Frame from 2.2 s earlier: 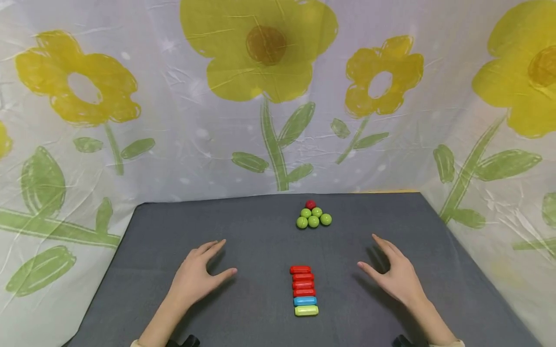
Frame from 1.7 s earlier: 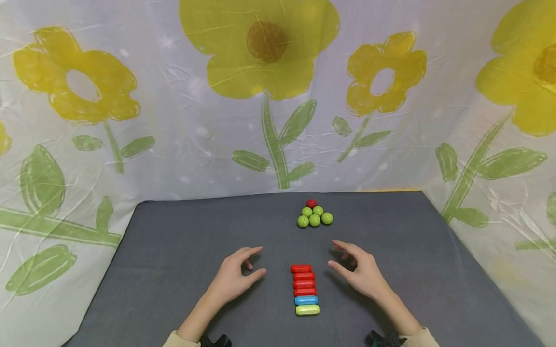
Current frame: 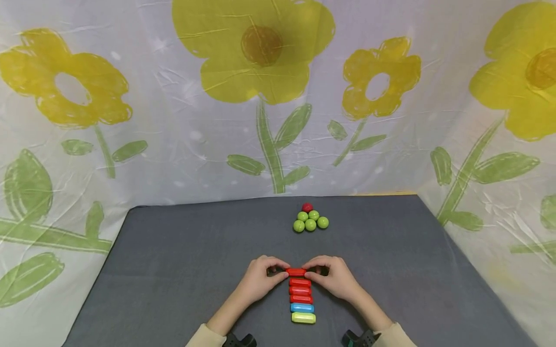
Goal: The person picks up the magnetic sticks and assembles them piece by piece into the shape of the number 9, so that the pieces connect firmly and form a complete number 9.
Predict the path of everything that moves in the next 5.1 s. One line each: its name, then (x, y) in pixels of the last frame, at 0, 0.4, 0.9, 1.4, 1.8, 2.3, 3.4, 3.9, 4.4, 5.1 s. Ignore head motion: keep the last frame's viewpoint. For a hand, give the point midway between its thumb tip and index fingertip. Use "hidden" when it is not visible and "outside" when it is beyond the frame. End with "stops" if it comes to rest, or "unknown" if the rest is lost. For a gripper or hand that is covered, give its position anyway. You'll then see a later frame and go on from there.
red magnetic stick: (296, 272) (295, 261) (295, 253) stops
green magnetic ball: (323, 223) (323, 223) (323, 223) (323, 223) (323, 223) (323, 226) (313, 252) stops
left hand: (283, 268) (283, 259) (283, 250) (283, 251) (283, 252) (283, 253) (284, 253) (285, 251) (285, 252) (282, 246)
right hand: (296, 269) (295, 259) (295, 251) (314, 226) (314, 221) (314, 224) (305, 252) stops

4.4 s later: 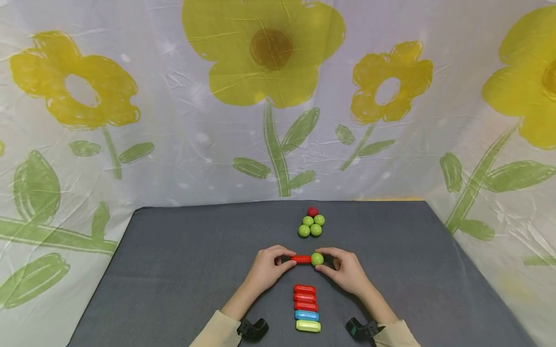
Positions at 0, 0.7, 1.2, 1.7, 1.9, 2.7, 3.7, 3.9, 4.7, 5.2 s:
green magnetic ball: (304, 231) (304, 231) (304, 231) (304, 231) (304, 231) (304, 231) (284, 249) (281, 250) (285, 257) (287, 257)
left hand: (290, 257) (287, 250) (290, 231) (295, 229) (296, 229) (299, 229) (278, 247) (277, 249) (280, 255) (281, 256)

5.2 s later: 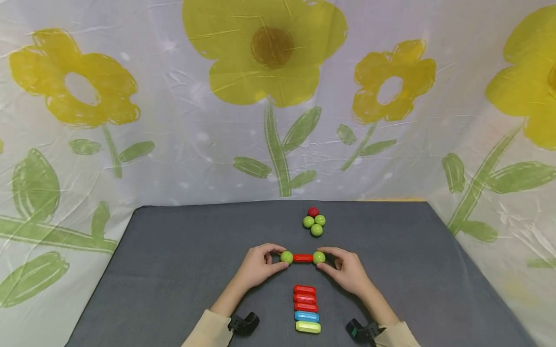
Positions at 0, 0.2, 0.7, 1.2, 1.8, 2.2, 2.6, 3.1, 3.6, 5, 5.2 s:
red magnetic stick: (305, 289) (305, 289) (305, 289) (305, 289) (305, 289) (305, 289) (305, 291) (305, 290) (305, 290) (276, 263) (277, 263)
left hand: (282, 256) (282, 256) (282, 252) (280, 248) (295, 265) (299, 282) (299, 288) (299, 290) (300, 289) (272, 263) (272, 264)

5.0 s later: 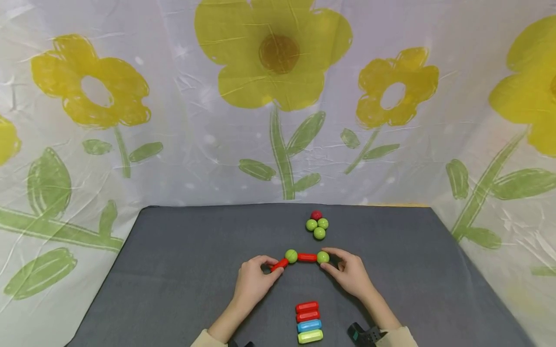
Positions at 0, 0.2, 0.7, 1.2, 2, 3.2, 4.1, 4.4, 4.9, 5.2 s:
red magnetic stick: (279, 265) (279, 264) (285, 267) (291, 270) stops
left hand: (275, 265) (275, 265) (282, 268) (285, 270) (289, 262) stops
right hand: (312, 256) (313, 256) (313, 256) (313, 256) (314, 252) (315, 251) (313, 230) stops

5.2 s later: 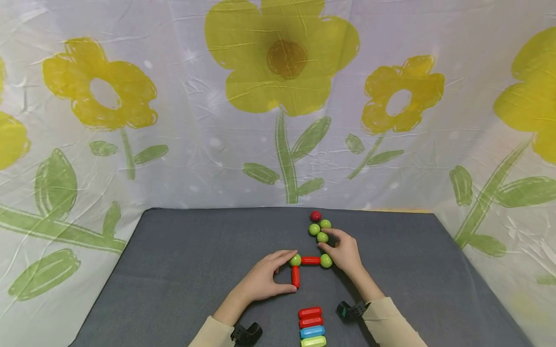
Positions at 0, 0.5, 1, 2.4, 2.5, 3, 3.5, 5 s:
green magnetic ball: (322, 238) (324, 240) (325, 255) (300, 291) stops
right hand: (313, 236) (315, 239) (315, 254) (293, 289) (292, 289) (292, 290) (291, 290) (306, 291)

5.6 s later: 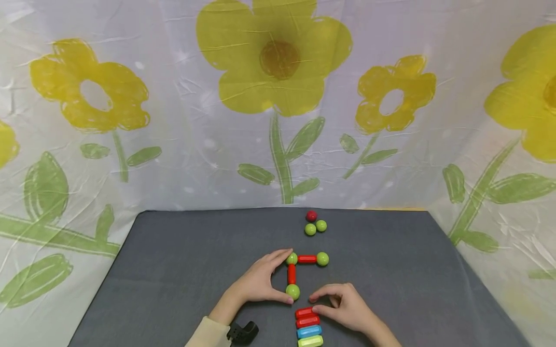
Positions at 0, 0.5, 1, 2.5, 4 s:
red magnetic stick: (307, 312) (307, 311) (307, 312) (314, 290) (310, 294)
right hand: (304, 300) (304, 305) (303, 307) (309, 288) (306, 290)

